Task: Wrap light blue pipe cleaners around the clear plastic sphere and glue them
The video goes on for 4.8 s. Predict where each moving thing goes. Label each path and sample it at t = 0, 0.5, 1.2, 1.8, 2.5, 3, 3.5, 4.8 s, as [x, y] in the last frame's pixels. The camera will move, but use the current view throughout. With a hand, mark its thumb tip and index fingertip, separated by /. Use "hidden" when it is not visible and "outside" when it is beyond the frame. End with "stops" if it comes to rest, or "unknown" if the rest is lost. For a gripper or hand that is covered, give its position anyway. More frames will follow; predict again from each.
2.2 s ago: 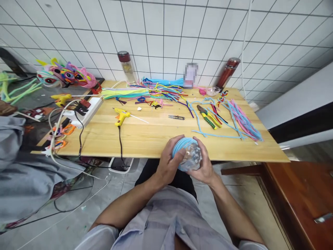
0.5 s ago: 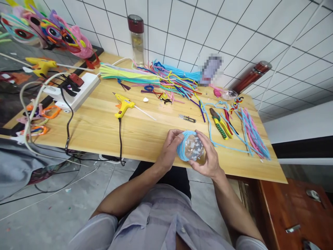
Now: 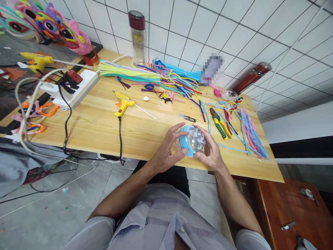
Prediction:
clear plastic sphere wrapped with light blue pipe cleaners: [191, 141] [188, 137] [182, 135] stops
left hand: [187, 150]/[188, 133] [184, 148]/[186, 133] [183, 145]/[179, 130] [183, 145]/[175, 129] [181, 141]/[176, 128] [175, 134]/[177, 127] [175, 129]/[176, 129] [178, 129]/[172, 132]
right hand: [193, 154]/[195, 127] [193, 145]/[187, 122] [188, 138]/[183, 124] [187, 138]/[185, 122] [185, 140]/[187, 134] [187, 140]/[189, 134] [186, 141]/[188, 135] [185, 141]/[186, 136]

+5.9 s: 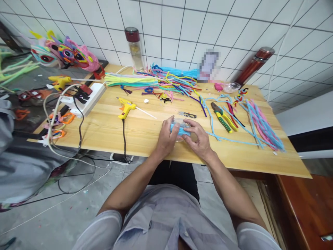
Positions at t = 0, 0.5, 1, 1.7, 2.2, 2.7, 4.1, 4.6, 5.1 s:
clear plastic sphere wrapped with light blue pipe cleaners: [180, 130] [183, 130] [185, 129] [171, 126] [193, 149] [194, 154] [182, 114] [177, 115] [173, 117]
left hand: [177, 122]/[174, 116] [179, 125]/[178, 118] [171, 124]/[175, 117] [167, 127]/[167, 116] [148, 134]/[159, 135] [159, 137]/[156, 139] [177, 116]/[172, 100] [176, 124]/[176, 104] [175, 128]/[173, 110]
right hand: [183, 135]/[183, 131] [182, 138]/[187, 121] [179, 139]/[188, 118] [172, 135]/[179, 116] [187, 164]/[208, 132] [189, 161]/[206, 142] [177, 129]/[191, 103] [176, 130]/[188, 105] [175, 130]/[179, 113]

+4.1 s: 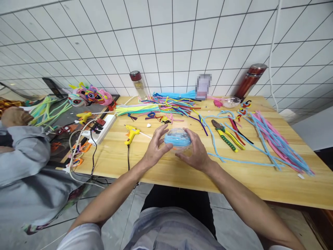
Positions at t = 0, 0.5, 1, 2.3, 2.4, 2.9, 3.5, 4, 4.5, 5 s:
clear plastic sphere wrapped with light blue pipe cleaners: [177, 140] [174, 140] [170, 141] [171, 141] [171, 142] [171, 143] [169, 142] stops
left hand: [171, 143]/[168, 126] [173, 149]/[171, 130] [173, 152]/[170, 135] [168, 145]/[168, 139] [167, 145]/[167, 140] [166, 140]/[168, 132] [165, 137]/[165, 129] [169, 133]/[168, 128] unknown
right hand: [175, 153]/[185, 128] [175, 154]/[183, 129] [174, 154]/[175, 138] [174, 152]/[176, 139] [174, 152]/[176, 139] [170, 153]/[172, 141] [167, 151]/[171, 139] [166, 150]/[171, 137] stops

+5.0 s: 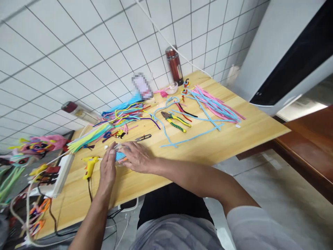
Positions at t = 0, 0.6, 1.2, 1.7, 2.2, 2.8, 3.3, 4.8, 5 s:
clear plastic sphere wrapped with light blue pipe cleaners: [120, 155] [124, 156] [120, 156] [122, 156] [121, 158] [125, 156] [121, 155] [118, 168] [122, 166]
left hand: [114, 149]/[116, 143] [111, 154]/[114, 145] [112, 160]/[114, 156] [119, 161]/[118, 157] [116, 159]/[117, 159] [119, 154]/[115, 159] [121, 155]/[116, 157] [114, 168]/[113, 169] [115, 167]/[115, 168]
right hand: [120, 163]/[118, 152] [128, 161]/[121, 153] [128, 163]/[124, 152] [131, 164]/[128, 151] [128, 166]/[126, 152] [129, 162]/[123, 153] [124, 165]/[121, 153] [121, 182]/[113, 161] [125, 177]/[120, 157]

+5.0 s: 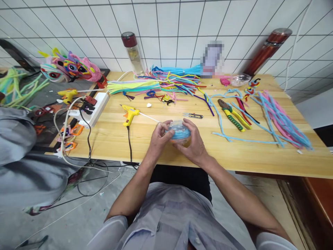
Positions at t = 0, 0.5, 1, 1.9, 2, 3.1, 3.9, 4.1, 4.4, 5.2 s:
clear plastic sphere wrapped with light blue pipe cleaners: [178, 132] [176, 132] [174, 129] [179, 129] [177, 131] [178, 129] [183, 126] [187, 127] [191, 124] [194, 123]
light blue pipe cleaner: [247, 140] [247, 140] [247, 140] [247, 140] [247, 140] [247, 140] [247, 140] [247, 140] [254, 141] [227, 129]
left hand: [174, 130]/[166, 131] [174, 130]/[166, 132] [174, 129]/[164, 129] [176, 127]/[167, 128] [177, 127]/[168, 127] [175, 127]/[168, 126] [184, 121]/[174, 119] [185, 122]/[176, 120] [188, 123]/[181, 120] [192, 123]/[186, 116]
right hand: [173, 143]/[181, 123] [169, 141]/[180, 124] [167, 140]/[175, 122] [171, 138]/[180, 122] [172, 136]/[181, 121] [171, 135]/[181, 120] [178, 134]/[191, 116] [206, 138]/[213, 126] [219, 136]/[217, 133] [196, 127]/[197, 113]

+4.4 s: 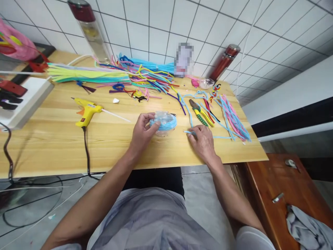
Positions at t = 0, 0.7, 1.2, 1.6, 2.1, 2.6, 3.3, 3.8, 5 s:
clear plastic sphere wrapped with light blue pipe cleaners: [163, 124] [166, 122] [169, 115] [185, 55] [173, 48] [181, 58] [184, 57] [181, 59] [185, 67]
light blue pipe cleaner: [216, 138] [195, 127] [200, 129] [212, 107] [203, 95] [204, 91] [210, 97] [206, 95] [197, 101]
left hand: [160, 123]/[153, 119] [164, 123]/[158, 115] [169, 110]/[161, 105] unknown
right hand: [189, 134]/[188, 131] [168, 127]/[170, 112] [170, 119]/[175, 107] [206, 47]/[208, 36] [208, 46]/[204, 48] [215, 45]/[209, 47] [197, 52]/[195, 53] [196, 54]/[194, 54] [194, 59]/[197, 53]

